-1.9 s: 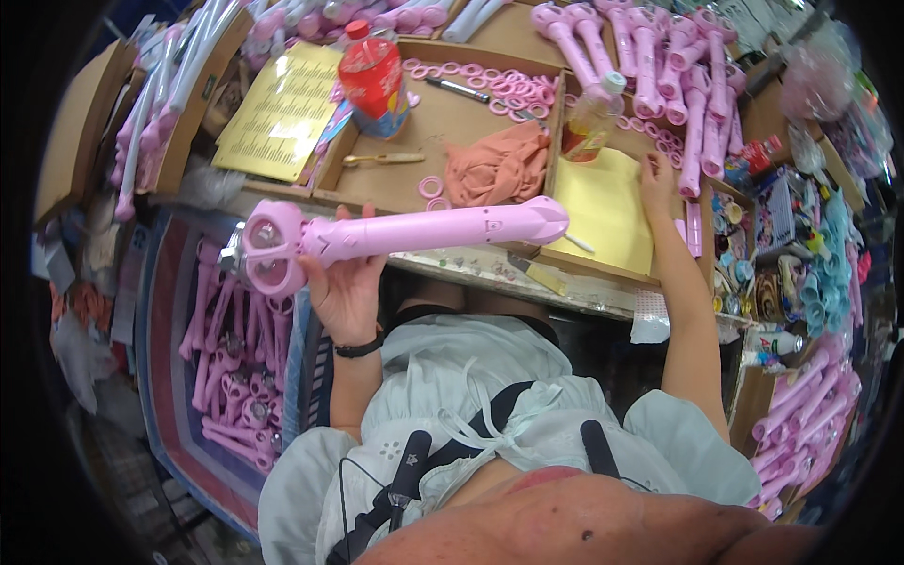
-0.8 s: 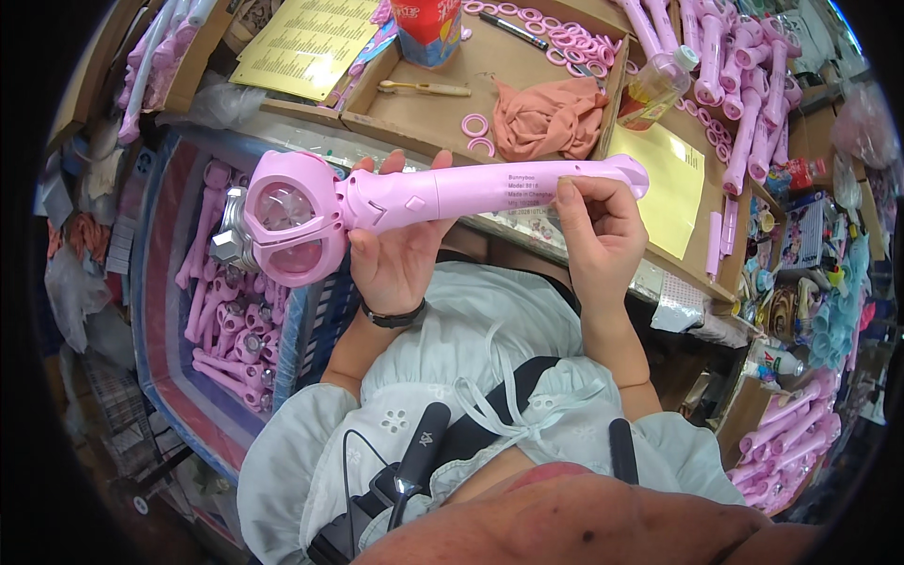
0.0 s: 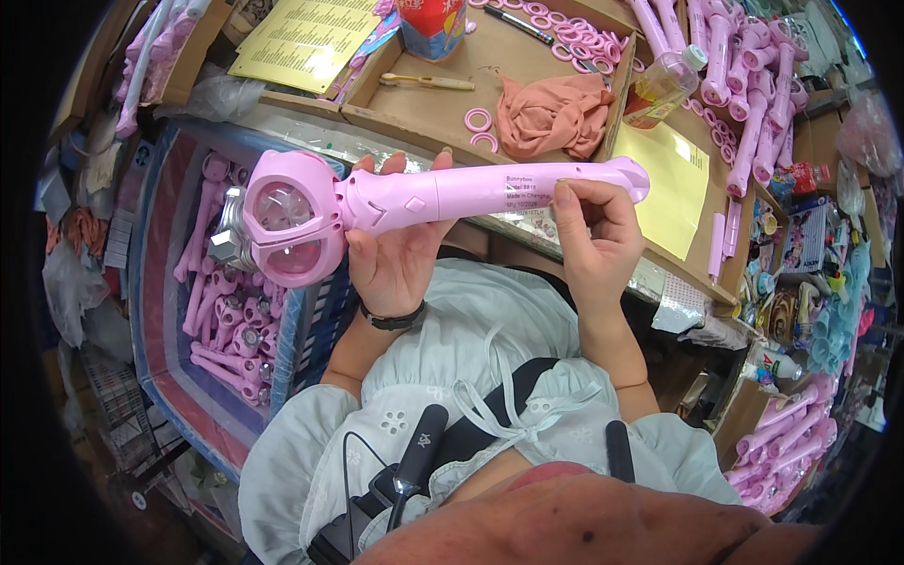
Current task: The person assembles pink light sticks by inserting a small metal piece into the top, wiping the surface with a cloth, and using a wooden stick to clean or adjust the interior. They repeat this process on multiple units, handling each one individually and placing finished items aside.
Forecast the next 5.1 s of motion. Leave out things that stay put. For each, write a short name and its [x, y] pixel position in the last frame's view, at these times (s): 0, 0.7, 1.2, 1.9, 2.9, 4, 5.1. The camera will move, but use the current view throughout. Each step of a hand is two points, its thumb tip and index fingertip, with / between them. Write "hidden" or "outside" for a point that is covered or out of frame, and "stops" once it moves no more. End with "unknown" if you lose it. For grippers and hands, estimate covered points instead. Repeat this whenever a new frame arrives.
pink light stick with silver crown: [431, 196] [411, 127] [463, 71] [443, 128] hidden outside outside
pink light stick with silver crown: hidden hidden hidden hidden hidden [274, 279] [510, 160]
clear printed label sticker: [530, 194] [514, 207] [482, 170] [476, 227] hidden hidden hidden
left hand: [343, 241]/[365, 152] [302, 153]/[387, 53] [442, 96]/[494, 83] [308, 92]/[415, 49] [287, 294]/[300, 277] [275, 316]/[266, 311] [521, 191]/[510, 166]
right hand: [556, 192]/[565, 189] [538, 249]/[543, 196] [460, 252]/[470, 212] [473, 294]/[472, 261] [591, 9]/outside [546, 126]/[551, 114] [533, 124]/[576, 97]

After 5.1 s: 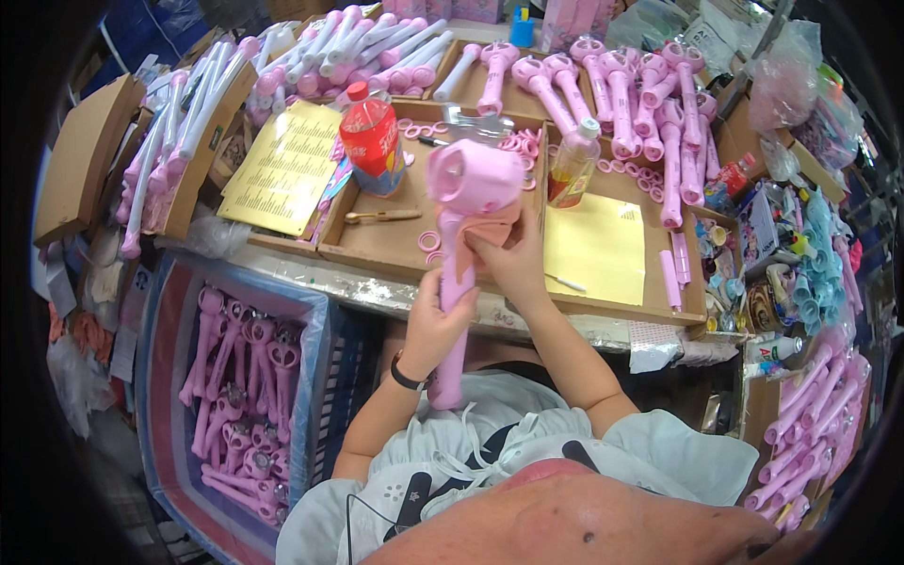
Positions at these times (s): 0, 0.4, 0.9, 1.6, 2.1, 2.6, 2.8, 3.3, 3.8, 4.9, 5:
pink light stick with silver crown: [458, 268] [454, 272] [463, 289] [488, 288] [517, 269] [473, 229] [387, 278] [397, 328] [336, 333] [417, 333] [424, 336]
orange cloth: [487, 230] [466, 233] [446, 261] [456, 256] [494, 234] [428, 315] [455, 294] [442, 287] [485, 345] [449, 230] [455, 237]
left hand: [472, 292]/[460, 274] [472, 288]/[454, 261] [470, 289]/[466, 277] [480, 308]/[482, 300] [501, 362]/[493, 322] [388, 337]/[393, 295] [332, 354]/[345, 268] [436, 346]/[404, 295] [257, 371]/[267, 298] [449, 335]/[402, 273] [436, 344]/[433, 288]
right hand: [466, 235]/[497, 202] [469, 240]/[480, 220] [469, 268]/[457, 241] [479, 238]/[479, 230] [537, 203]/[518, 199] [431, 305]/[434, 279] [430, 365]/[431, 334] [416, 364]/[424, 322] [462, 357]/[464, 322] [448, 271]/[425, 238] [456, 281]/[427, 241]

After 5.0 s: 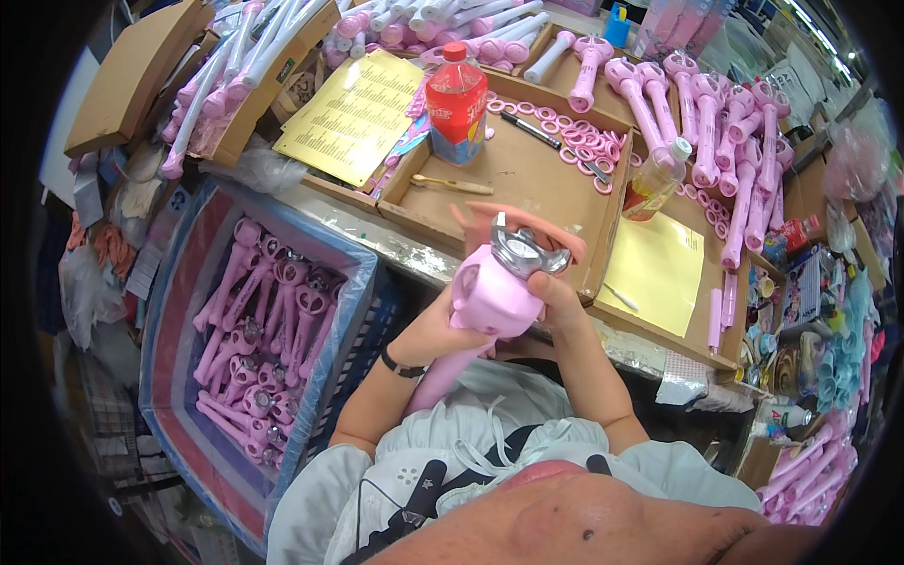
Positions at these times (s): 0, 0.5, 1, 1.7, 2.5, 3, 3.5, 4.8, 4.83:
pink light stick with silver crown: [477, 322] [473, 312] [461, 312] [442, 310] [464, 305] [466, 307] [392, 238] [436, 260] [449, 261]
orange cloth: [537, 229] [563, 254] [544, 248] [537, 262] [538, 242] [550, 243] [553, 254] [590, 188] [583, 201]
left hand: [488, 334]/[494, 273] [475, 288]/[471, 247] [438, 239]/[503, 250] [421, 238]/[486, 248] [476, 264]/[480, 240] [455, 260]/[490, 263] [331, 180]/[352, 172] [382, 191]/[437, 182] [408, 189]/[460, 185]
right hand: [530, 275]/[503, 225] [546, 263]/[551, 222] [541, 248]/[526, 220] [555, 254]/[542, 239] [509, 257]/[529, 204] [544, 239]/[545, 209] [600, 233]/[581, 215] [612, 223]/[625, 205] [610, 235]/[624, 215]

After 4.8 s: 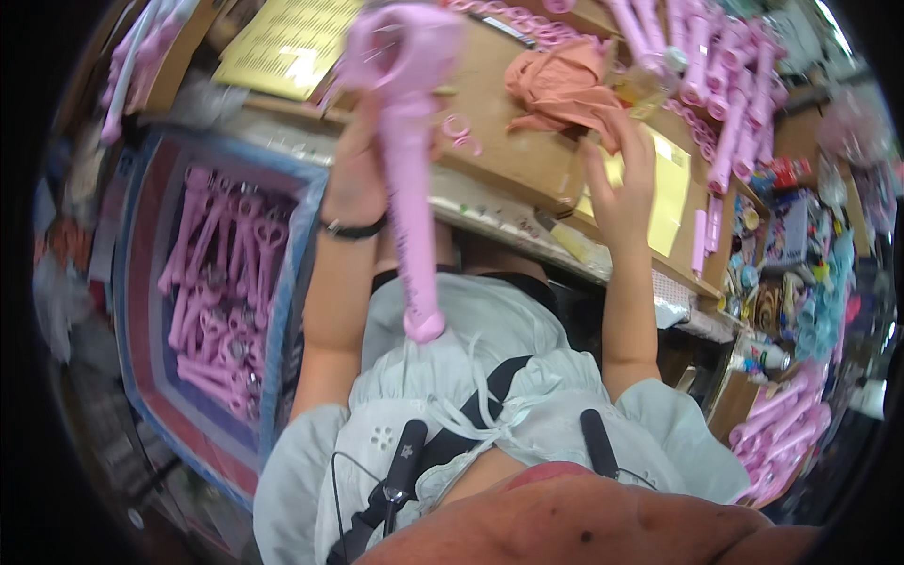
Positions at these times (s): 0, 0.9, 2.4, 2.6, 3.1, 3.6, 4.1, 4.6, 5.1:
pink light stick with silver crown: [407, 169] [471, 214] [478, 225] stops
blade with yellow handle: [564, 236] [470, 313] [480, 248] [478, 252] [487, 234] [469, 253] [470, 248] [488, 228] [478, 248]
left hand: [355, 90]/[418, 82] [444, 99]/[504, 109] [455, 104]/[507, 126] [456, 102]/[508, 125] [458, 105]/[510, 126] [459, 106]/[506, 123] [457, 106]/[506, 123] [453, 105]/[506, 126] [448, 108]/[508, 125]
right hand: [596, 139]/[612, 119] [502, 335]/[498, 322] [517, 268]/[517, 260] [521, 263]/[522, 255] [521, 264]/[522, 256] [512, 275]/[512, 267] [511, 270]/[512, 264] [515, 263]/[515, 257] [510, 262]/[510, 258]

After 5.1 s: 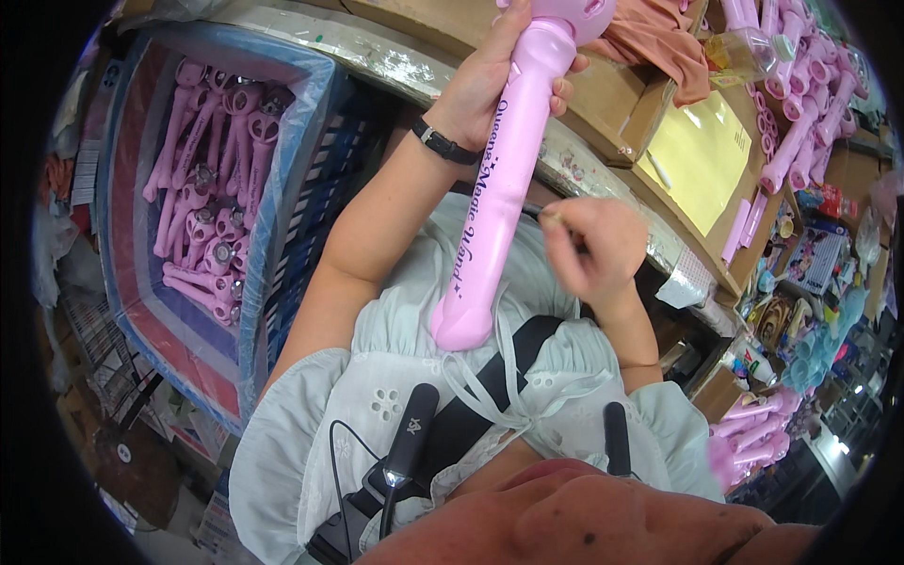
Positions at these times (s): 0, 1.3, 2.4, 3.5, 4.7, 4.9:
pink light stick with silver crown: [513, 148] [520, 122] [520, 129] [472, 89] [465, 97] [437, 80]
blade with yellow handle: [544, 213] [625, 1] [620, 5] [657, 84] [666, 106] [613, 153]
left hand: [508, 4]/[581, 44] [522, 6]/[577, 39] [529, 6]/[581, 39] [434, 11]/[541, 54] outside/[528, 38] outside
right hand: [552, 209]/[555, 207] [625, 17]/[632, 10] [621, 21]/[630, 15] [667, 105]/[625, 81] [670, 105]/[655, 96] [608, 155]/[615, 151]

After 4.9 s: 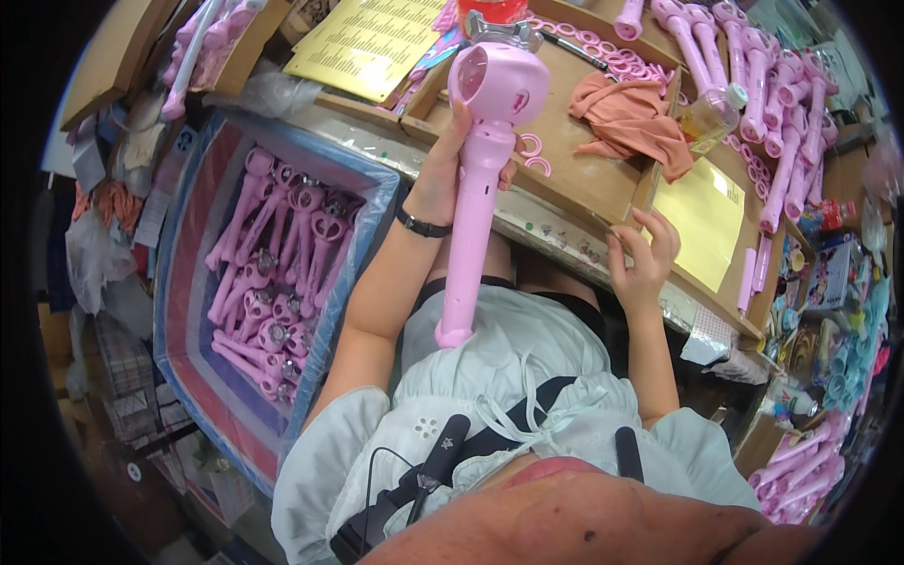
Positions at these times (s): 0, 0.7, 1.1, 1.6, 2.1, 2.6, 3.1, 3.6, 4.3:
pink light stick with silver crown: [477, 191] [477, 199] [493, 206] [502, 212] [515, 223] [546, 231] [544, 234] [543, 241] [552, 212]
blade with yellow handle: [617, 234] [596, 253] [521, 257] [519, 257] [611, 231] [628, 237] [617, 274] [599, 291] [613, 279]
left hand: [451, 103]/[510, 122] [429, 93]/[502, 100] [443, 98]/[523, 109] [462, 103]/[532, 114] [492, 138]/[553, 161] [533, 311]/[527, 269] [537, 296]/[539, 279] [545, 295]/[544, 282] [540, 254]/[548, 244]
right hand: [614, 237]/[619, 232] [593, 261]/[597, 253] [526, 259]/[536, 253] [534, 252]/[542, 246] [611, 236]/[619, 231] [638, 249]/[634, 226] [622, 293]/[613, 251] [593, 297]/[599, 276] [621, 296]/[611, 286]

